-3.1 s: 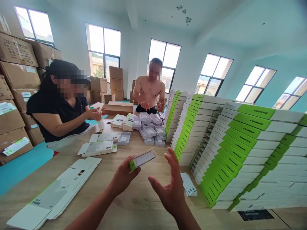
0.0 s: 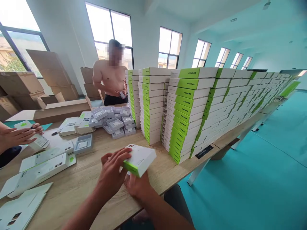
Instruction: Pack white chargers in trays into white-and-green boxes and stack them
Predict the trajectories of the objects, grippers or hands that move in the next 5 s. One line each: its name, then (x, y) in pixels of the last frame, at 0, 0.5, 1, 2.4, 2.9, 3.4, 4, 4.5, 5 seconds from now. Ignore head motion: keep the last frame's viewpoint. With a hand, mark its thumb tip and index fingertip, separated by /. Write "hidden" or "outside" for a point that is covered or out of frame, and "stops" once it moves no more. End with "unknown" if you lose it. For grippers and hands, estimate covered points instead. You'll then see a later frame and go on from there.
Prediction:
white-and-green charger box: (139, 158) (167, 159) (166, 156) (158, 159) stops
white-and-green charger box: (42, 172) (42, 172) (42, 172) (68, 157) (91, 207) (96, 228) (90, 181) (91, 176) (82, 177)
small white instruction card: hidden hidden hidden (125, 166) (125, 166) (125, 168) (98, 190) (84, 179) hidden
left hand: (125, 163)/(130, 158) (161, 170)/(166, 156) (159, 166)/(163, 155) (70, 168)/(68, 150) (77, 188)/(76, 182) outside/(105, 201) (72, 204)/(89, 170) (85, 191)/(86, 165) (73, 197)/(70, 167)
right hand: (123, 179)/(127, 165) (128, 213)/(132, 191) (134, 203)/(135, 188) (128, 175)/(127, 169) (131, 173)/(129, 177) (128, 173)/(129, 180) (100, 177)/(110, 175) (79, 170)/(94, 171) (75, 152)/(76, 146)

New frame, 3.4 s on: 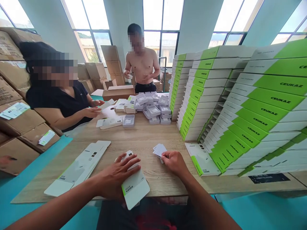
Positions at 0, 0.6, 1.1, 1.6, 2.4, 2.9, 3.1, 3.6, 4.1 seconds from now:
white-and-green charger box: (134, 183) (130, 149) (128, 144) (118, 141) (112, 153) (114, 155) (130, 155) (140, 170) (148, 181)
plastic tray with white charger: (129, 120) (129, 120) (129, 120) (128, 122) (140, 144) (141, 158) (147, 151) (141, 155) (149, 182)
small white instruction card: (160, 151) (144, 160) (136, 147) hidden hidden hidden hidden hidden hidden
left hand: (127, 197)/(143, 169) (125, 160)/(135, 141) (131, 155)/(134, 137) (124, 156)/(123, 134) (115, 171)/(120, 137) (110, 171)/(118, 143) (124, 169)/(132, 144) (138, 177)/(144, 155) (134, 191)/(142, 184)
right hand: (162, 157)/(162, 163) (148, 151)/(152, 153) (134, 138)/(142, 144) (125, 124)/(125, 120) (147, 152)/(131, 142) (151, 164)/(137, 144) (149, 159)/(146, 138) (151, 170)/(156, 144) (162, 188)/(154, 184)

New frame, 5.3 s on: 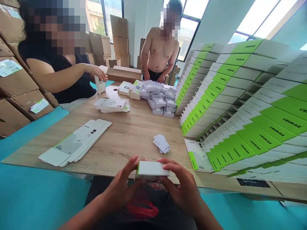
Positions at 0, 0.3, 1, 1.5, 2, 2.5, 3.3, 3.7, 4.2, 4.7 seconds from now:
white-and-green charger box: (153, 171) (163, 175) (199, 151) (200, 155) stops
white-and-green charger box: (76, 141) (76, 141) (76, 141) (81, 136) (136, 150) (140, 155) (138, 160) (141, 155) (145, 153) (146, 160)
left hand: (138, 180)/(138, 162) (164, 198)/(176, 192) (176, 182)/(187, 180) (79, 134)/(70, 126) (124, 167)/(129, 135) (125, 162)/(141, 141) (129, 168)/(141, 146) (130, 162)/(141, 142) (138, 141)/(140, 141) (136, 139)/(144, 147)
right hand: (163, 180)/(162, 170) (179, 216)/(173, 180) (198, 162)/(198, 152) (157, 173)/(156, 164) (151, 142)/(142, 145) (154, 161)/(146, 156) (150, 162)/(148, 151) (159, 150)/(164, 135) (156, 145)/(148, 151) (159, 143)/(146, 147)

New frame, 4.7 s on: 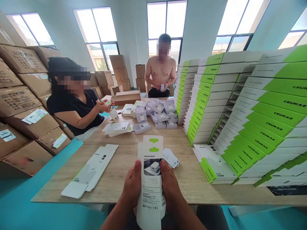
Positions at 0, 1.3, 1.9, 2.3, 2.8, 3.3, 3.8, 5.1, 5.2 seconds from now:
white-and-green charger box: (152, 179) (148, 176) (143, 207) (111, 224) (116, 187) (109, 186) (102, 191) (102, 181) (102, 181)
left hand: (140, 159)/(151, 165) (136, 186)/(150, 170) (130, 212)/(139, 215) (102, 220)/(139, 199) (117, 187)/(132, 178) (118, 187)/(122, 179) (115, 192)/(115, 186) (110, 185)/(111, 173) (110, 184)/(111, 173)
right hand: (162, 159)/(152, 164) (148, 168)/(144, 167) (144, 199)/(151, 209) (149, 213)/(143, 186) (138, 182)/(136, 185) (135, 174)/(135, 168) (127, 175)/(126, 176) (131, 177)/(127, 168) (131, 178)/(127, 168)

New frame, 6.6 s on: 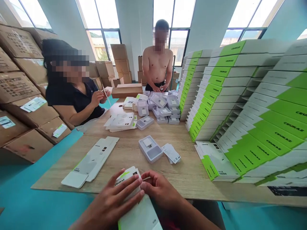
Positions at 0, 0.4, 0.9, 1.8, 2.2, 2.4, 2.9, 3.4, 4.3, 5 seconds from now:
white-and-green charger box: (137, 203) (122, 161) (137, 126) (146, 137) (147, 137) (149, 141) (139, 135) (151, 144) (154, 175) (153, 184)
plastic tray with white charger: (150, 148) (143, 149) (138, 157) (138, 157) (138, 157) (138, 157) (135, 156) (157, 158) (149, 178) hidden
small white instruction card: (171, 153) (171, 153) (167, 151) (162, 149) (163, 144) (141, 143) hidden hidden hidden hidden
left hand: (125, 202)/(143, 198) (123, 163)/(124, 147) (140, 134)/(137, 131) (143, 141)/(142, 130) (143, 142)/(143, 130) (144, 143)/(144, 131) (136, 140)/(135, 127) (142, 146)/(147, 136) (140, 188)/(144, 177) (139, 189)/(141, 183)
right hand: (142, 180)/(141, 181) (141, 165)/(139, 154) (171, 159)/(169, 154) (165, 153)/(165, 158) (170, 141)/(171, 147) (147, 135)/(154, 143) (142, 170)/(139, 156) (160, 165)/(155, 150) (160, 184)/(155, 177) (154, 188)/(153, 183)

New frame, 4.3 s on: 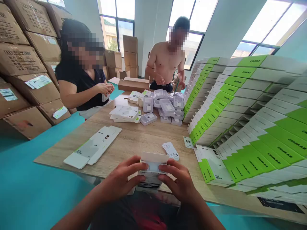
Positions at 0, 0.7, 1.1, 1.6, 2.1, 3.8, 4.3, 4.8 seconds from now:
white-and-green charger box: (153, 169) (152, 176) (152, 178) (173, 181) (216, 164) stops
white-and-green charger box: (126, 112) (126, 112) (126, 112) (126, 112) (126, 112) hidden (142, 146) (140, 149)
small white instruction card: (189, 142) (189, 142) (189, 142) (189, 142) (189, 142) (188, 140) (177, 188) hidden
left hand: (142, 176)/(147, 168) (142, 177)/(145, 171) (137, 180)/(146, 173) (178, 203)/(191, 203) (137, 161)/(141, 154) unknown
right hand: (161, 176)/(158, 169) (158, 178)/(157, 173) (159, 189)/(157, 180) (185, 210)/(186, 180) (181, 171)/(182, 162) (184, 149)/(183, 143) (182, 201)/(174, 193) (163, 138)/(158, 132)

